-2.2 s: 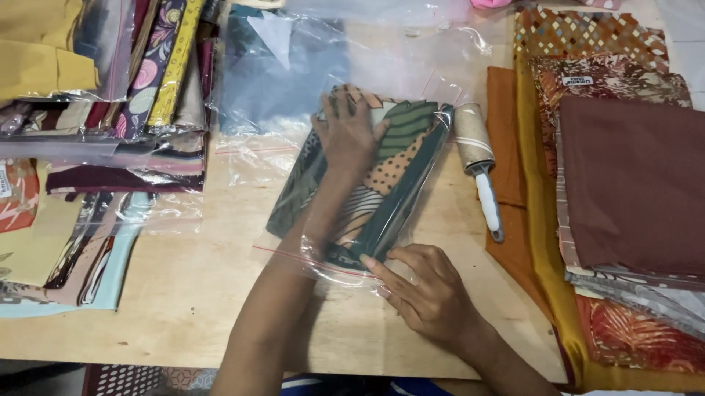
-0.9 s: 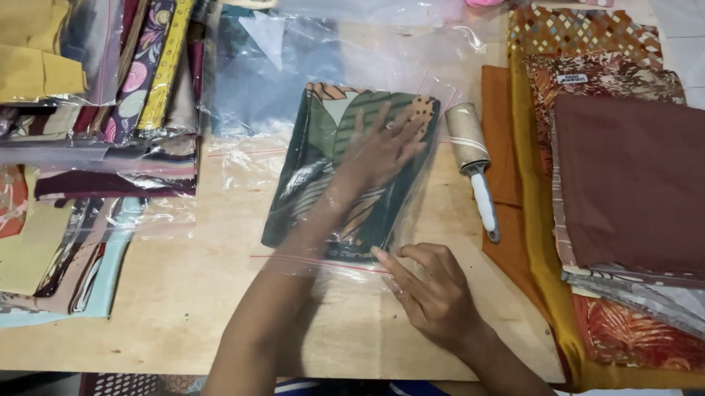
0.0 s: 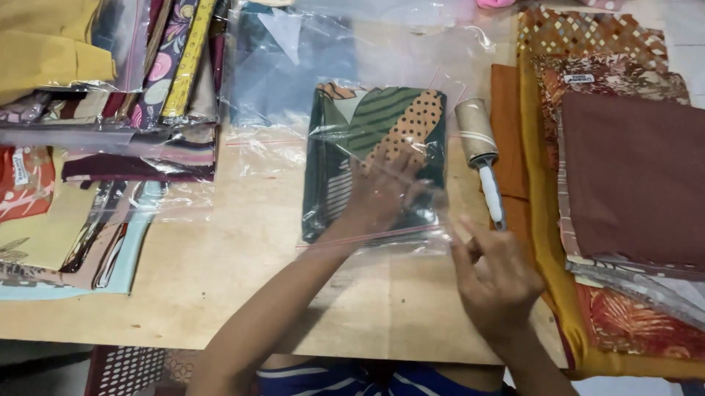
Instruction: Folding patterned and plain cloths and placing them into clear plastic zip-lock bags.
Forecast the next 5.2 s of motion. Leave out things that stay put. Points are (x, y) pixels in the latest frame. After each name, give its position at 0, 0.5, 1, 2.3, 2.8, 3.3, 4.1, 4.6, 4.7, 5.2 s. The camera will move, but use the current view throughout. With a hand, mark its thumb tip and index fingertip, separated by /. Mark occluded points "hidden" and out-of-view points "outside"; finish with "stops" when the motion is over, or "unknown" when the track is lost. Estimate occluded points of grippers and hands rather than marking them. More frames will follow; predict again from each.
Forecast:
folded green and orange leaf-patterned cloth: (376, 163) (384, 163) (392, 176) (391, 174) (389, 170) (394, 158) (394, 157) (397, 153) stops
clear zip-lock bag with red seal line: (377, 168) (385, 172) (392, 183) (392, 182) (389, 179) (394, 168) (394, 166) (398, 162) stops
left hand: (419, 193)/(418, 161) (418, 220)/(418, 192) (441, 243)/(449, 226) (405, 204)/(379, 169) (381, 184)/(372, 175) (386, 166)/(354, 140) (395, 173)/(350, 136) (377, 144)/(354, 121) (379, 142)/(350, 123) (379, 130)/(373, 100)
right hand: (461, 236)/(467, 217) (479, 206)/(481, 184) (454, 248)/(451, 240) (407, 261)/(414, 228) (394, 211)/(407, 170) (398, 161)/(424, 134) (410, 133)/(444, 118) (406, 127)/(431, 111) (405, 130)/(435, 111) (392, 117)/(405, 95)

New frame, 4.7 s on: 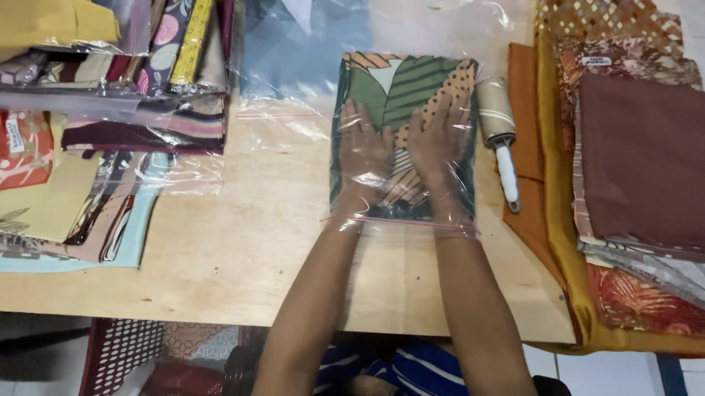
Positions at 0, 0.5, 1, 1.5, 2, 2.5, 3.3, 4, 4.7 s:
folded green and orange leaf-patterned cloth: (404, 136) (405, 136) (404, 136) (402, 126) (399, 123) (401, 123) (400, 125) (401, 130) (404, 156)
clear zip-lock bag with red seal line: (404, 145) (405, 144) (404, 145) (402, 135) (399, 131) (401, 131) (400, 135) (401, 142) (404, 166)
left hand: (389, 125)/(359, 103) (389, 111)/(383, 80) (396, 98)/(393, 93) (381, 75)/(369, 69) (374, 69)/(360, 48) (378, 63)/(366, 43) (387, 80)/(369, 58) (399, 90)/(377, 67) (426, 143)/(413, 112)
right hand: (416, 113)/(447, 95) (403, 98)/(417, 76) (415, 103)/(426, 93) (408, 81)/(439, 61) (406, 72)/(446, 51) (415, 71)/(451, 53) (408, 91)/(428, 69) (416, 135)/(430, 108) (402, 218)/(438, 188)

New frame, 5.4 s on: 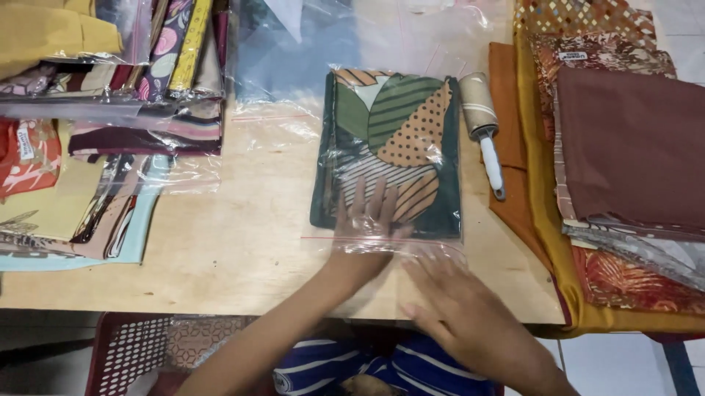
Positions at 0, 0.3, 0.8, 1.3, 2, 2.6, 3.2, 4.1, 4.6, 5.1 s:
folded green and orange leaf-patterned cloth: (388, 153) (386, 155) (385, 151) (389, 157) (390, 162) (388, 162) (365, 190) (343, 228) (339, 223) (338, 225)
clear zip-lock bag with red seal line: (388, 162) (386, 164) (385, 162) (389, 169) (390, 174) (388, 173) (374, 196) (354, 224) (350, 220) (349, 222)
left hand: (409, 232)/(394, 189) (411, 244)/(405, 259) (389, 172)/(370, 143) (400, 103)/(399, 70) (394, 119)/(391, 92) (385, 115)/(363, 86) (342, 158)/(326, 122) (356, 196)/(373, 163) (359, 200)/(365, 160) (352, 193)/(367, 170)
right hand: (409, 314)/(402, 262) (433, 240)/(427, 212) (395, 185)/(405, 156) (401, 106)/(406, 78) (396, 104)/(400, 86) (405, 93)/(409, 71) (400, 246)/(399, 200) (373, 244)/(380, 199) (374, 239)/(378, 199) (372, 238)/(377, 199)

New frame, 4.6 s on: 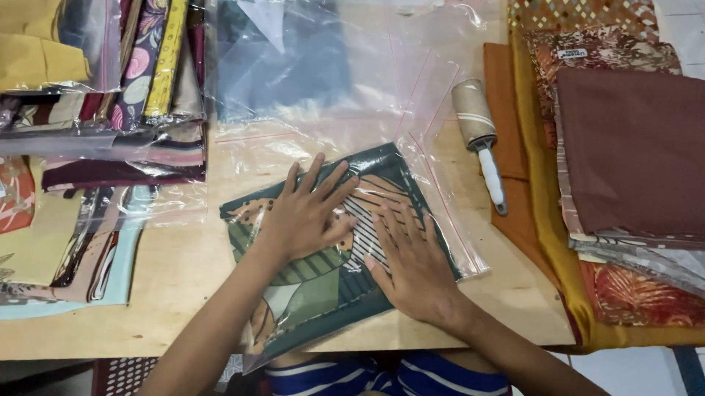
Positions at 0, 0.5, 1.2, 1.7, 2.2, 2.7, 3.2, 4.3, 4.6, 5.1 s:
left hand: (354, 220)/(359, 177) (347, 212)/(361, 185) (414, 141)/(409, 138) (417, 143)/(416, 142) (415, 141)/(414, 141) (415, 140)/(416, 144) (417, 147)/(413, 149) (417, 151)/(414, 151) (415, 149)/(413, 151) (417, 145)/(409, 148)
right hand: (371, 261)/(374, 217) (369, 260)/(373, 218) (443, 176)/(446, 171) (428, 144)/(421, 155) (419, 159)/(419, 155) (422, 156)/(419, 159) (420, 162)/(430, 172) (421, 164)/(426, 163) (426, 168)/(427, 168) (425, 168)/(426, 166)

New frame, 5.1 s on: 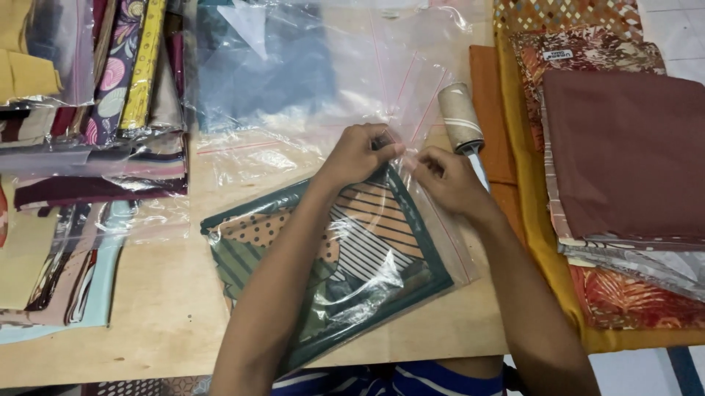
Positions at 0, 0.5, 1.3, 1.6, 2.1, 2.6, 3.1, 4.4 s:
folded green and orange leaf-patterned cloth: (327, 259) (314, 235) (325, 217) (327, 216) (329, 217) (328, 218) (327, 220) (393, 221)
clear zip-lock bag with red seal line: (337, 254) (320, 225) (331, 210) (334, 208) (336, 209) (335, 211) (333, 213) (398, 212)
left hand: (403, 150)/(396, 153) (337, 91)/(329, 105) (429, 158)/(440, 141) (436, 143)/(434, 141) (437, 145)/(434, 145) (421, 149)/(420, 147) (418, 151)/(421, 151) (497, 184)/(476, 175)
right hand: (412, 173)/(413, 171) (436, 180)/(431, 182) (442, 156)/(441, 164) (450, 145)/(441, 156) (448, 141)/(434, 154) (441, 147)/(434, 160) (429, 149)/(424, 168) (545, 183)/(515, 185)

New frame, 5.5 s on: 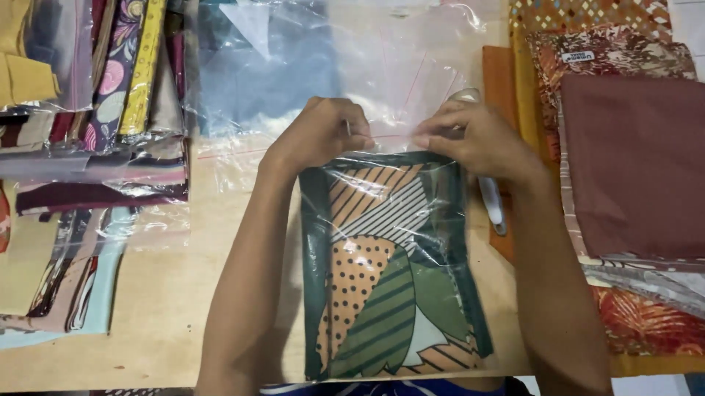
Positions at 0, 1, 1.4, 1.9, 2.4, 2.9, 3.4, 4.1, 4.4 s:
left hand: (364, 148)/(367, 139) (400, 144)/(398, 137) (399, 127)/(396, 129) (410, 129)/(405, 126) (412, 128)/(409, 125) (405, 129)/(402, 127) (400, 132)/(396, 132) (391, 139)/(385, 142) (395, 144)/(393, 139)
right hand: (422, 149)/(417, 135) (437, 137)/(445, 93) (429, 132)/(437, 103) (431, 122)/(428, 133) (420, 120)/(417, 135) (413, 130)/(418, 139) (423, 119)/(425, 138) (415, 141)/(416, 141) (422, 133)/(419, 138)

